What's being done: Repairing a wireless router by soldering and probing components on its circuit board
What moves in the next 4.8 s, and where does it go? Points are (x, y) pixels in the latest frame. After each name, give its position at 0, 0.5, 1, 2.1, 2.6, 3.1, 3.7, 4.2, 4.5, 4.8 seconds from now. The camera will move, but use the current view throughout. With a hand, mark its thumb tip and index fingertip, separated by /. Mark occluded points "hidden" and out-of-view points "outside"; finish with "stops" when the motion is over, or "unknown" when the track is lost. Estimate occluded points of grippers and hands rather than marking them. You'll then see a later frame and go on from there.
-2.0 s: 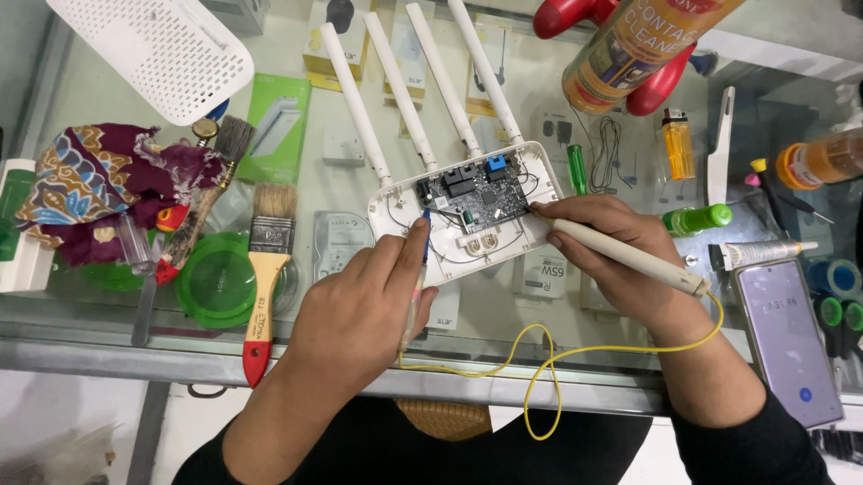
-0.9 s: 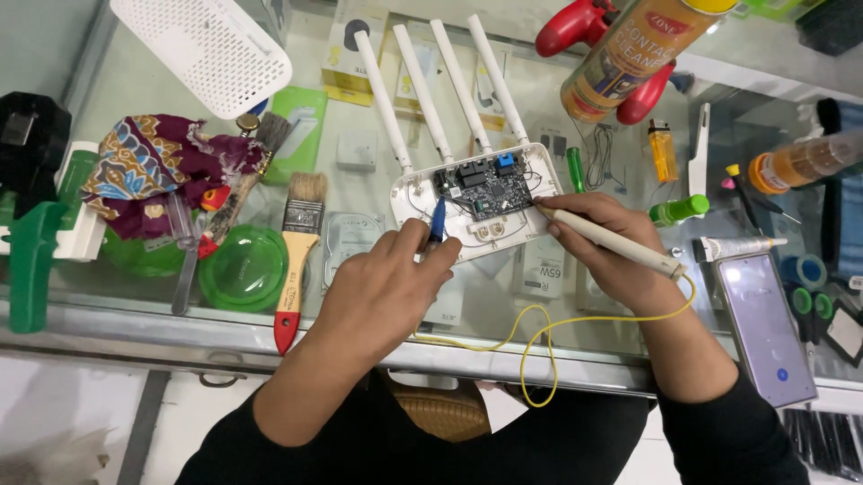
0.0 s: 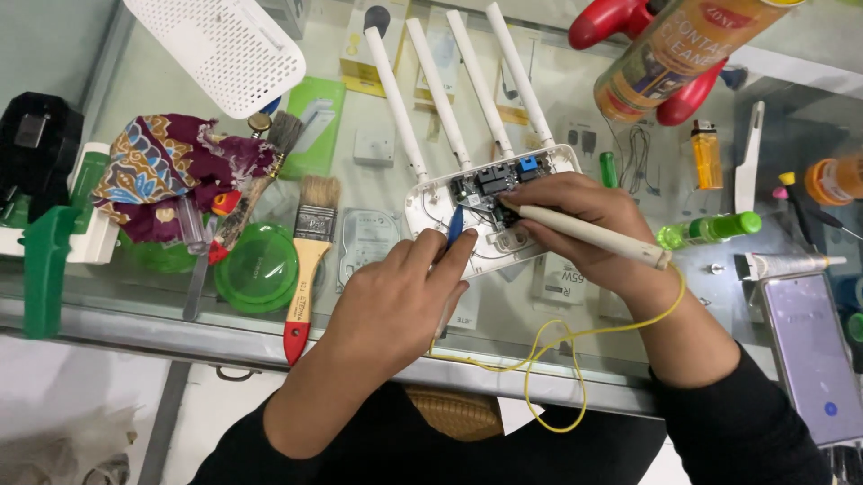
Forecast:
white test probe with yellow wire: (591, 234) (592, 218) (593, 207) (592, 206) (592, 208) (595, 181) (590, 173) stops
blue-tipped LED test probe: (452, 240) (451, 240) (448, 277) stops
left hand: (462, 279)/(467, 232) (460, 275)/(468, 231) (464, 280)/(458, 215) stops
right hand: (524, 223)/(510, 201) (521, 220)/(508, 201) (518, 212)/(514, 206) (518, 213)/(507, 203) (519, 213)/(507, 196) (514, 192)/(513, 192) (513, 183)/(515, 188) stops

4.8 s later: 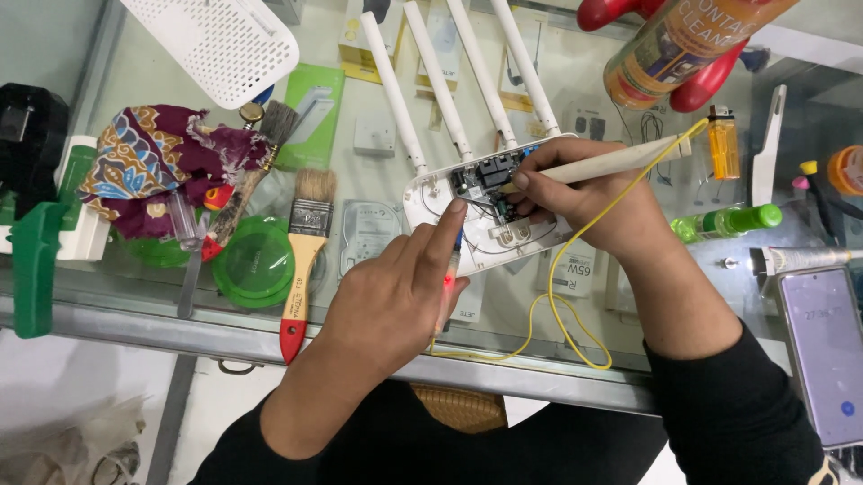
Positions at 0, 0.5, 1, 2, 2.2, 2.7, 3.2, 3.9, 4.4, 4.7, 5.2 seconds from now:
white test probe with yellow wire: (603, 164) (603, 163) (603, 164) (603, 163) (603, 164) (610, 162) (620, 181) stops
right hand: (517, 177)/(518, 182) (518, 178)/(518, 181) (515, 178)/(518, 182) (517, 177)/(519, 182) (517, 179)/(516, 183) (524, 170)/(525, 179) (536, 190)/(538, 178) (537, 187)/(533, 179) (536, 190)/(534, 185) stops

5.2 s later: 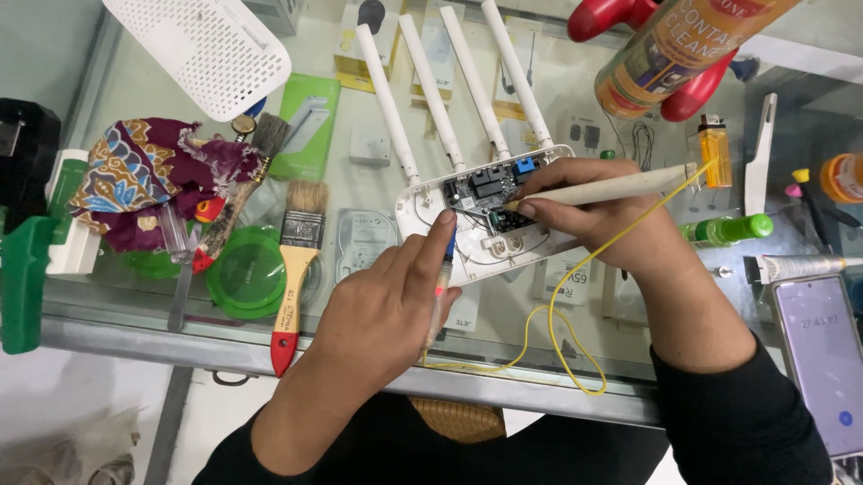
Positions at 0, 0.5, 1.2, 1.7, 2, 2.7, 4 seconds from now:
blue-tipped LED test probe: (442, 280) (443, 277) (442, 278) (441, 265) (440, 271) (400, 270) (401, 228)
left hand: (452, 284)/(443, 219) (458, 281)/(442, 217) (458, 281)/(439, 219) (453, 286)/(456, 245) (455, 278)/(443, 239) (387, 342)/(420, 266) (401, 239)/(405, 218)

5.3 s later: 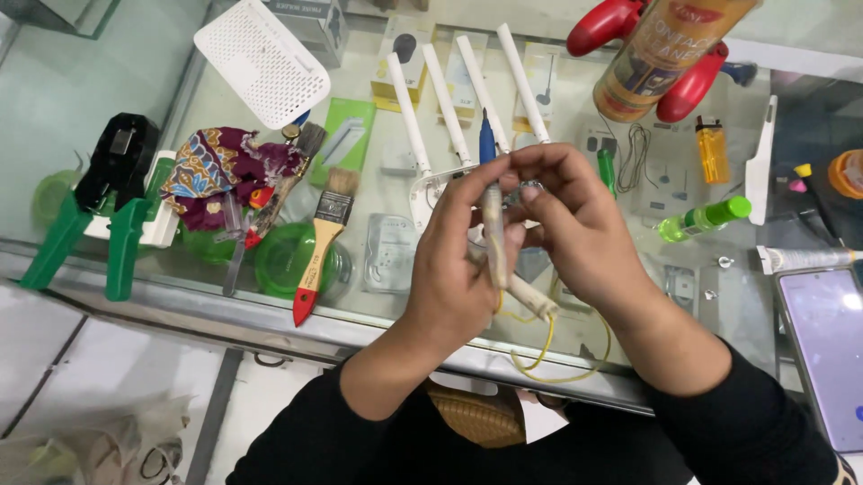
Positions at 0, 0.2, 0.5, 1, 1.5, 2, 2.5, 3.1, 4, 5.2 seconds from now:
white test probe with yellow wire: (519, 288) (546, 288) (552, 278) (497, 262) (72, 230) (393, 233) (419, 211) (426, 212) (434, 210) (432, 207)
blue-tipped LED test probe: (491, 202) (518, 183) (514, 201) (662, 131) (746, 124) (568, 196) (544, 195) (540, 205) stops
left hand: (511, 227)/(501, 163) (521, 211)/(509, 140) (508, 230)/(467, 153) (493, 247)/(490, 233) (55, 194)/(30, 213) (393, 244)/(393, 226) (411, 229)/(413, 202) (414, 229)/(419, 200) (407, 239)/(416, 211) (402, 240)/(418, 197)
right hand: (530, 191)/(516, 164) (520, 213)/(511, 135) (515, 211)/(498, 164) (670, 150)/(662, 92) (765, 148)/(770, 103) (574, 207)/(549, 186) (537, 218)/(522, 176) (541, 221)/(520, 192) stops

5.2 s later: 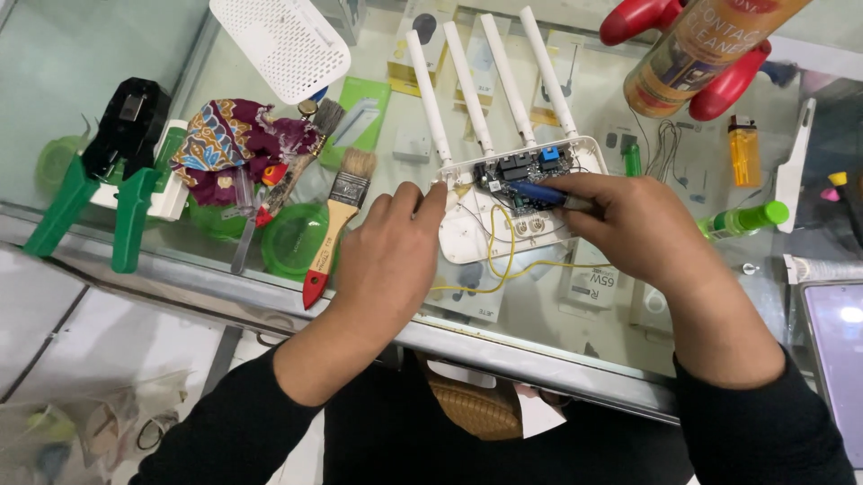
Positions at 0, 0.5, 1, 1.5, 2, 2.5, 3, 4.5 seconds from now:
blue-tipped LED test probe: (566, 201) (568, 202) (593, 153) (651, 150) (597, 165) (595, 148) (594, 151) (585, 155)
left hand: (418, 229)/(437, 186) (441, 218)/(438, 158) (439, 213)/(436, 158) (434, 210)/(436, 158) (426, 212)/(434, 159) (426, 213)/(434, 157) (424, 207)/(434, 155) (425, 201)/(434, 155)
right hand: (568, 217)/(541, 183) (566, 221)/(542, 188) (618, 183)/(610, 172) (677, 152)/(639, 126) (572, 183)/(589, 148) (567, 159)/(559, 146) (564, 168)/(586, 151) (558, 172)/(561, 156)

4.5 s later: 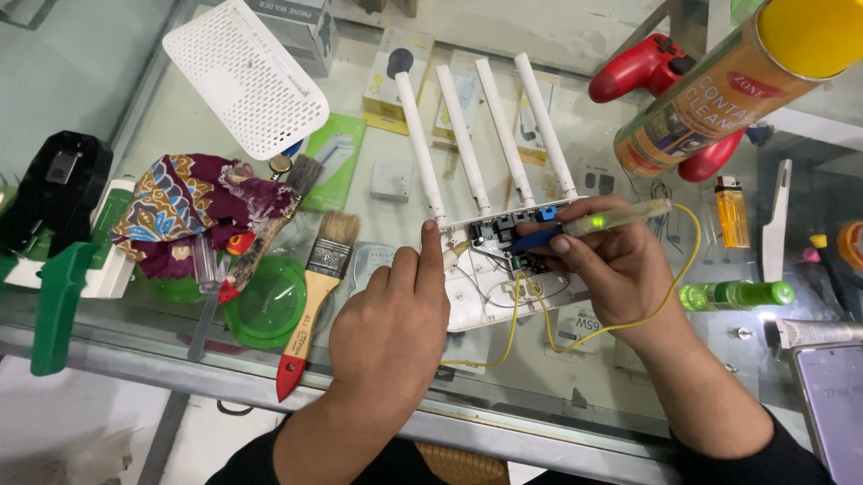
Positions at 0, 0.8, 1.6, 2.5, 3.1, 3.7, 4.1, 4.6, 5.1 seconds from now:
blue-tipped LED test probe: (588, 225) (588, 223) (590, 224) (605, 215) (601, 217) (599, 217) (596, 217) (593, 218) (605, 217)
left hand: (417, 272)/(427, 224) (413, 276)/(427, 224) (413, 274)/(428, 224) (421, 270)/(428, 223) (434, 275)/(433, 224) stops
right hand: (560, 241)/(562, 224) (560, 238)/(565, 221) (560, 239)/(561, 223) (580, 228)/(591, 211) (574, 233)/(579, 216) (568, 235)/(576, 215) (570, 235)/(571, 217) (569, 235)/(574, 214) (576, 235)/(583, 214)

